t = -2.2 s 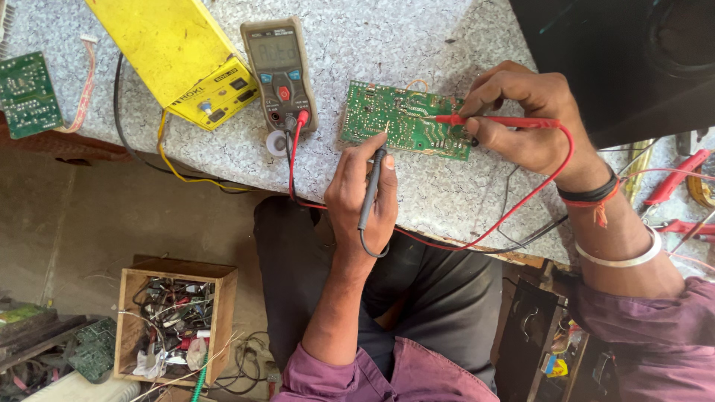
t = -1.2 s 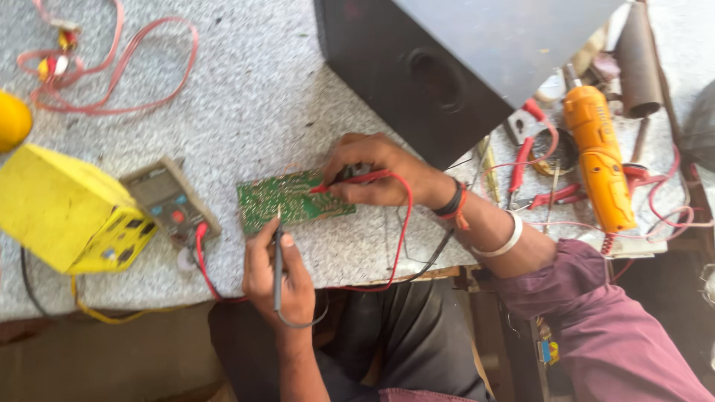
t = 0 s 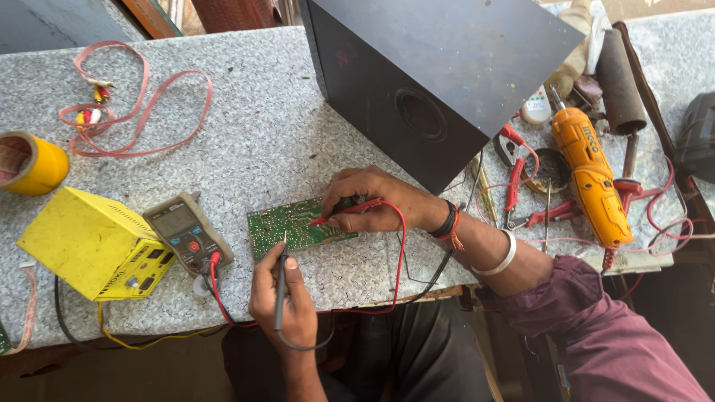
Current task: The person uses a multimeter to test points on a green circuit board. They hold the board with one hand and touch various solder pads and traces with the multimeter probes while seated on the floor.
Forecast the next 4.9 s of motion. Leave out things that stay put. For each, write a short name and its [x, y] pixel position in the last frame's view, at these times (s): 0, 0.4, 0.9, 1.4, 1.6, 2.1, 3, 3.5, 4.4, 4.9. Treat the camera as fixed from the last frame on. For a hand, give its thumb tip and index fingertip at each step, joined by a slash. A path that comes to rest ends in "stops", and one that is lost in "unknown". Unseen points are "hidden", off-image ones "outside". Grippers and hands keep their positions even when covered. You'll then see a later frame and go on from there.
long green circuit board: [302, 226] [302, 226] [304, 223] [315, 224] [314, 227] [314, 233] [325, 227] stops
red multimeter probe: [346, 211] [351, 211] [345, 190] [340, 199] [339, 202] [341, 206] [379, 205] [372, 211] stops
gray multimeter probe: [280, 286] [256, 271] [263, 271] [264, 272] [264, 273] [257, 283] [267, 276] [267, 278] [274, 278] [276, 277]
left hand: [291, 258]/[281, 247] [271, 243]/[266, 234] [274, 244]/[265, 234] [281, 246]/[277, 235] [282, 246]/[274, 236] [282, 254]/[274, 241] [292, 249]/[288, 236] [294, 248]/[291, 236] [301, 250]/[296, 242] [302, 251]/[298, 242]
right hand: [335, 229]/[325, 218] [339, 228]/[327, 217] [330, 211]/[316, 188] [339, 231]/[314, 197] [338, 234]/[314, 199] [337, 237]/[314, 205] [356, 226]/[345, 222] [360, 231]/[350, 222] stops

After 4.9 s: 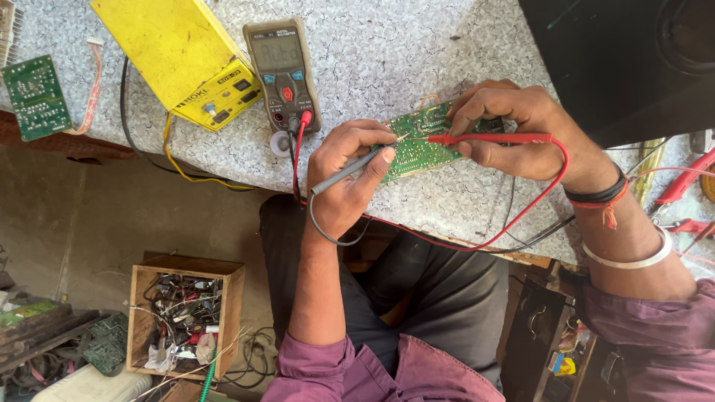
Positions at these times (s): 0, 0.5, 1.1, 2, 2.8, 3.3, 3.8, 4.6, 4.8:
red multimeter probe: [489, 138] [488, 132] [487, 135] [490, 136] [510, 131] [498, 135] [493, 141] [498, 139] [503, 141]
right hand: [462, 157]/[459, 138] [464, 149]/[457, 129] [460, 153]/[455, 132] [463, 154]/[460, 136] [476, 148]/[475, 133] [470, 153]/[467, 140] [470, 164]/[459, 148] [472, 161]/[461, 148] [478, 161]/[470, 151]

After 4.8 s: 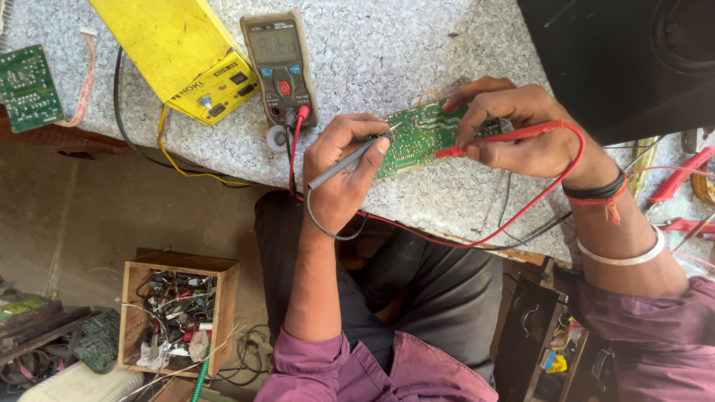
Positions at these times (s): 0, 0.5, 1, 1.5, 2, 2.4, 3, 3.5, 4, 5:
red multimeter probe: [499, 138] [505, 127] [509, 130] [503, 132] [501, 131] [501, 131] [502, 131] [513, 127] [526, 123] [527, 121]
right hand: [474, 159]/[466, 149] [474, 143]/[473, 126] [482, 148]/[476, 137] [474, 144]/[471, 138] [474, 145]/[471, 139] [473, 145]/[472, 137] [473, 148]/[472, 136] [480, 141]/[483, 132] [489, 136]/[496, 132] [500, 135]/[493, 133]

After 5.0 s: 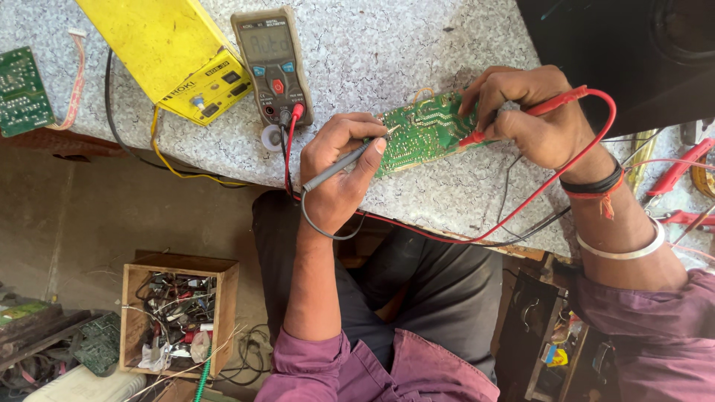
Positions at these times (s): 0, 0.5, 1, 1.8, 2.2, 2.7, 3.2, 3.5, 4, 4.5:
red multimeter probe: [525, 115] [520, 118] [530, 106] [523, 101] [522, 95] [532, 87] [547, 88] [547, 89] [539, 85] [529, 84]
right hand: [498, 130]/[491, 128] [496, 132]/[490, 131] [501, 113]/[493, 110] [492, 105]/[486, 97] [494, 95]/[486, 88] [508, 80]/[488, 85] [527, 85]/[503, 92] [527, 87]/[502, 94] [518, 76]/[495, 75] [519, 53]/[471, 65]

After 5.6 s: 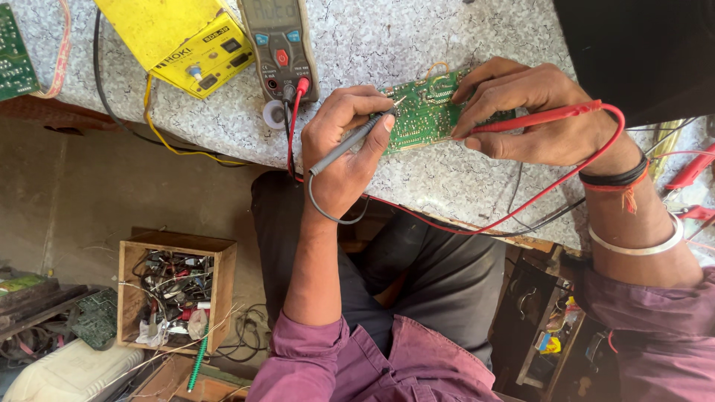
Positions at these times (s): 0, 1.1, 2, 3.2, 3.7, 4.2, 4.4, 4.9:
red multimeter probe: [527, 119] [521, 122] [536, 113] [569, 89] [560, 91] [553, 91] [553, 91] [547, 93]
right hand: [473, 150]/[462, 138] [466, 153]/[454, 137] [473, 140]/[466, 129] [507, 97]/[501, 96] [494, 105]/[491, 103] [484, 102]/[485, 99] [485, 102]/[486, 99] [482, 101]/[475, 94]

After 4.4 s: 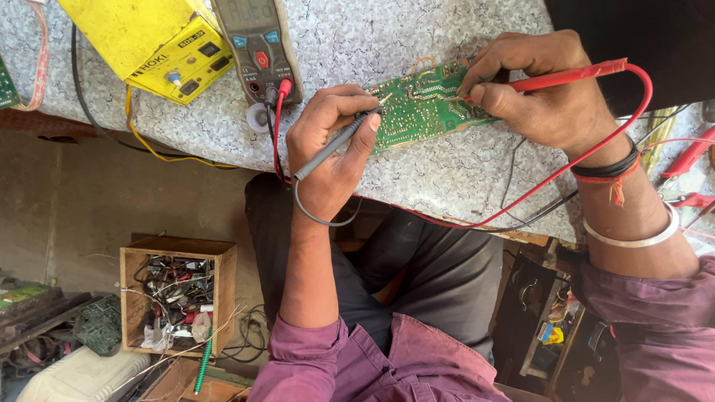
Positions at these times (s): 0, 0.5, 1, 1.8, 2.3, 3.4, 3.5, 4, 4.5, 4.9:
red multimeter probe: [543, 82] [537, 84] [529, 86] [527, 88] [526, 88] [527, 87] [527, 87] [552, 68] stops
right hand: [475, 95]/[476, 92] [471, 95]/[465, 88] [463, 99]/[457, 87] [462, 102]/[457, 91] [461, 104]/[458, 92] [460, 103]/[458, 91] [460, 102]/[458, 92] [482, 70]/[480, 62] [484, 63]/[484, 52] [485, 66]/[483, 54]

